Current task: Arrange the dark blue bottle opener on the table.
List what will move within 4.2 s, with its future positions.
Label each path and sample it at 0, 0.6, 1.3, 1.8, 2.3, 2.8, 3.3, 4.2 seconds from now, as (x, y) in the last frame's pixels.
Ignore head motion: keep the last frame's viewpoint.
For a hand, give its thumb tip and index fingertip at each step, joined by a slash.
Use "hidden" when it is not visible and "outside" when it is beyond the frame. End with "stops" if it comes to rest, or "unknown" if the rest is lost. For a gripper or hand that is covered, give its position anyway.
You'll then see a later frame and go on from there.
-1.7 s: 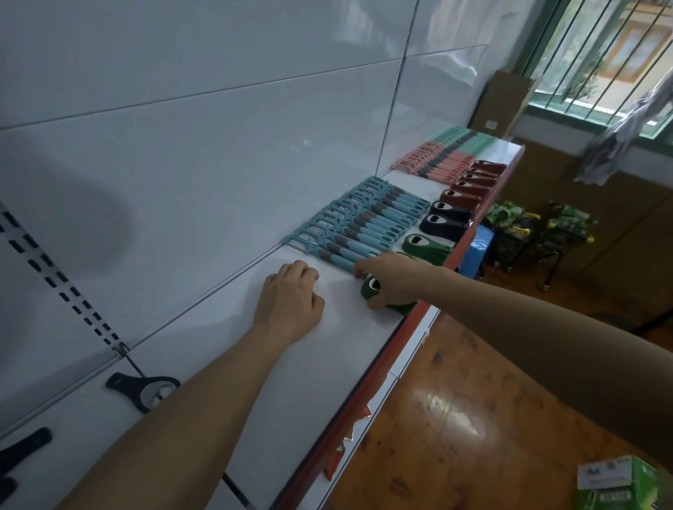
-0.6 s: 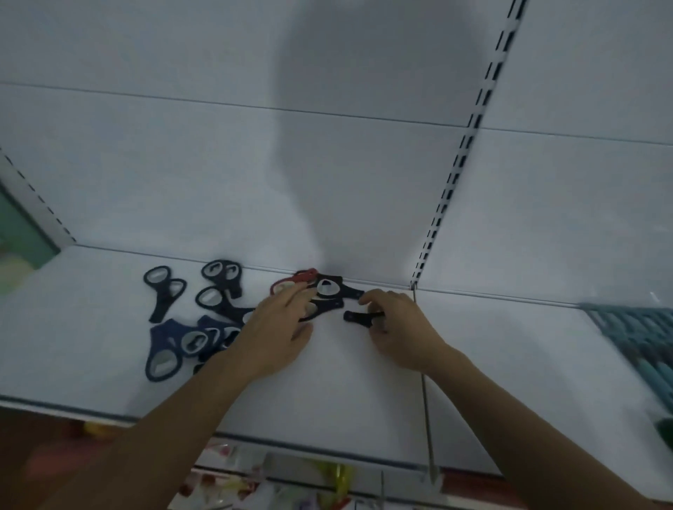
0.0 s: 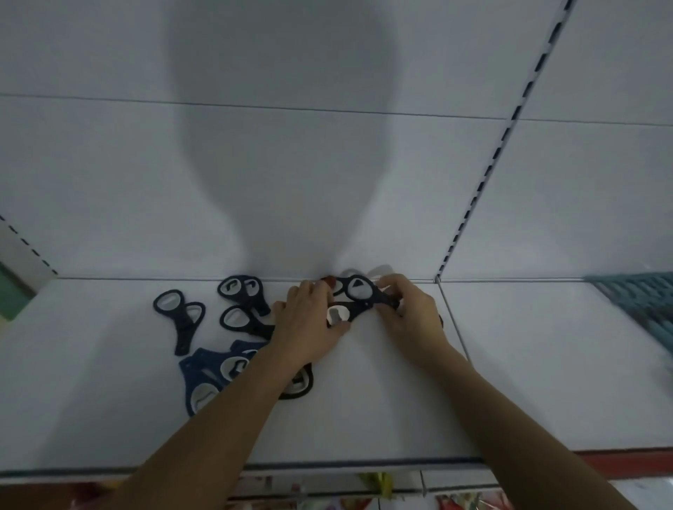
stack of black bottle openers: (351, 303) (336, 298) (341, 303) (277, 310) (269, 300) (142, 296) (156, 301) (112, 294)
left hand: (349, 319)/(332, 302) (332, 298)/(345, 288) (340, 281)/(362, 293) (297, 280)/(295, 279) (297, 275)/(295, 280) (167, 276)/(168, 277) (177, 273)/(182, 271) (119, 262)/(117, 254)
right hand: (381, 306)/(379, 290) (380, 310)/(387, 296) (385, 311)/(379, 286) (350, 297)/(343, 276) (330, 297)/(349, 282) (237, 293)/(256, 276) (155, 304)/(175, 293) (184, 286)/(187, 288)

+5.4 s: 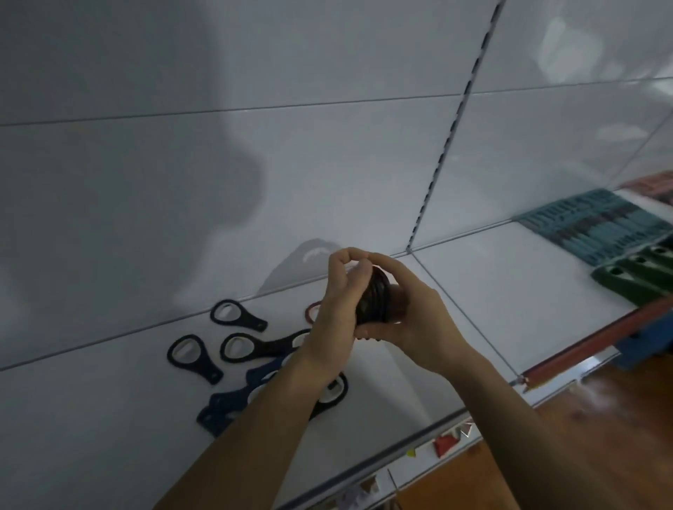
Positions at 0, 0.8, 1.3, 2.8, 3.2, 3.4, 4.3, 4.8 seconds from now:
stack of black bottle openers: (373, 298) (524, 272) (530, 275) (642, 272) (659, 269) (659, 263) (653, 257) (606, 281)
left hand: (376, 258)/(375, 258) (453, 261)/(462, 259) (453, 278)/(458, 275) (637, 322)/(655, 247) (648, 318)/(659, 245) (649, 306)/(649, 235) (629, 303)/(648, 211) (528, 272)/(528, 258)
right hand: (354, 329)/(364, 255) (485, 284)/(496, 258) (490, 283)/(502, 265) (594, 265)/(593, 236) (632, 243)/(604, 231) (629, 248)/(608, 231) (617, 258)/(616, 222) (585, 298)/(570, 267)

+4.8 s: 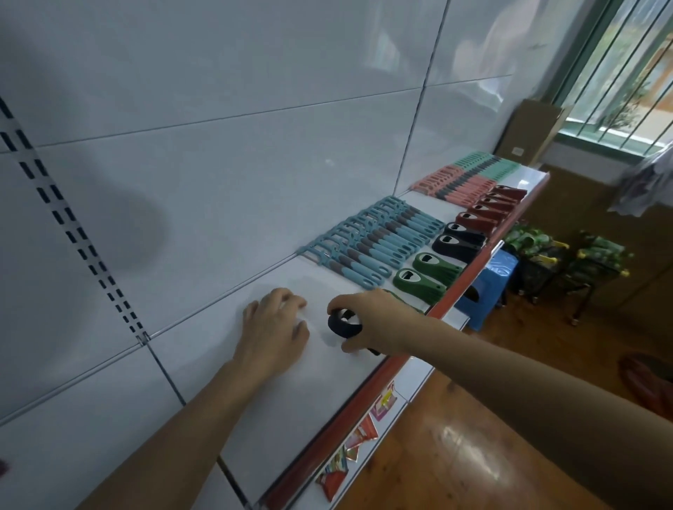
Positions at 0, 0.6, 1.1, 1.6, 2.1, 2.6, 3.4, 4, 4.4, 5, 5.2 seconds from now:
stack of black bottle openers: (352, 328) (358, 335) (363, 336) (364, 331) stops
left hand: (301, 322)/(303, 302) (304, 320)/(303, 305) (305, 321)/(304, 305) (298, 326)/(299, 307) (20, 441)/(22, 405) outside outside outside outside outside outside
right hand: (345, 347)/(332, 311) (349, 344)/(339, 319) (354, 344)/(344, 317) (344, 331)/(341, 289) (140, 381)/(124, 348) outside outside outside outside outside outside

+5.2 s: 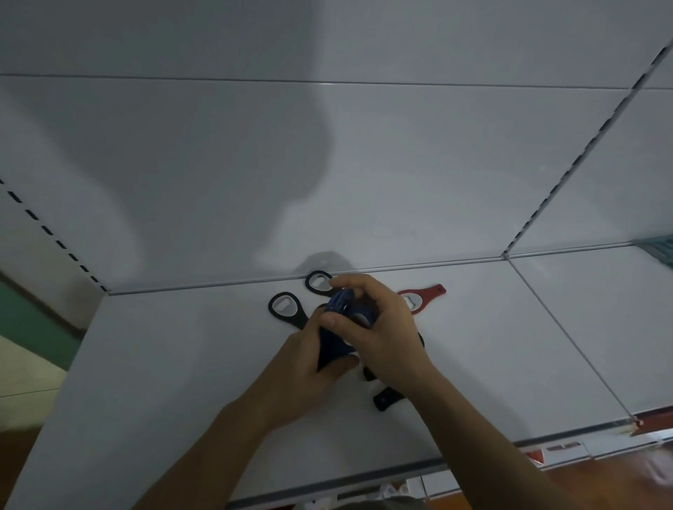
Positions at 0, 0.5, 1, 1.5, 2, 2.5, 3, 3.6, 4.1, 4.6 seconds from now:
stack of blue bottle openers: (339, 324) (362, 301) (462, 309) (485, 316) (564, 347) outside outside outside outside outside
left hand: (357, 357)/(355, 313) (366, 311)/(385, 317) (442, 347)/(454, 326) (426, 333)/(437, 331) (574, 406)/(588, 292) outside outside (626, 307)/(625, 288) (625, 307)/(623, 289) (620, 309)/(616, 291)
right hand: (324, 315)/(332, 283) (398, 285)/(389, 267) (444, 282)/(450, 284) (458, 308)/(471, 297) (517, 333)/(534, 279) outside/(666, 292) outside outside outside outside

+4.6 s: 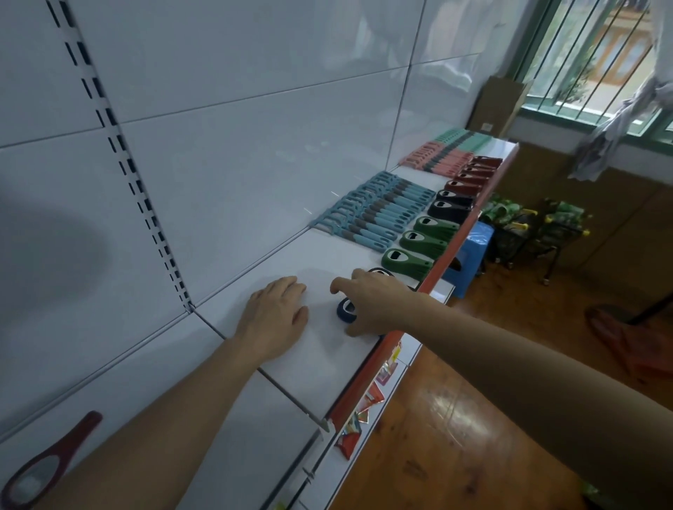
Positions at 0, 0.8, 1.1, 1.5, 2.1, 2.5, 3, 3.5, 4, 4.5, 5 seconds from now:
red bottle opener: (50, 462) (47, 450) (46, 445) (50, 453) stops
left hand: (302, 304)/(299, 285) outside outside outside outside outside outside outside outside outside outside
right hand: (345, 328)/(333, 286) outside outside outside outside outside outside outside outside outside outside

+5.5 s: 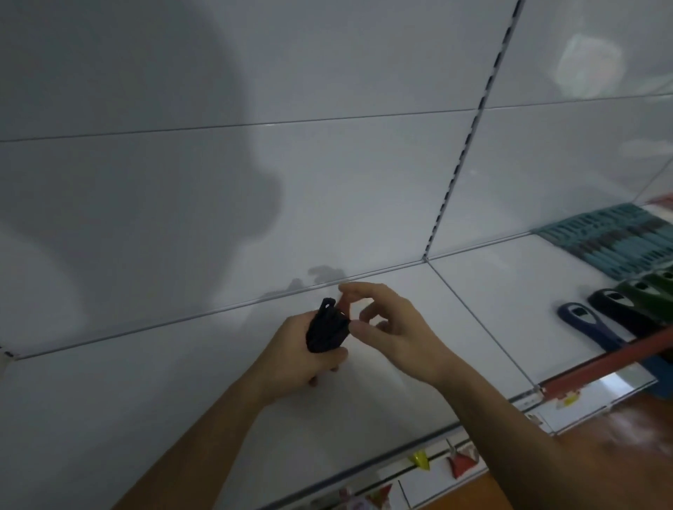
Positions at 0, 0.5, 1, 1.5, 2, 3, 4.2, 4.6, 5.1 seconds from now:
stack of dark navy bottle openers: (327, 328) (359, 317) (361, 323) (369, 314) (404, 314) (497, 339) (552, 334) (554, 334) (559, 335)
left hand: (345, 346)/(344, 331) (358, 334)/(354, 303) (365, 318)/(362, 311) (369, 309)/(373, 303) (387, 318)/(392, 307) (491, 332)/(488, 337) (495, 297)/(494, 287) stops
right hand: (353, 326)/(342, 290) (376, 308)/(373, 300) (365, 346)/(364, 319) (372, 340)/(375, 323) (418, 323)/(409, 305) (489, 351)/(474, 300) (541, 340)/(530, 310) (545, 338)/(531, 310) (548, 338)/(536, 310)

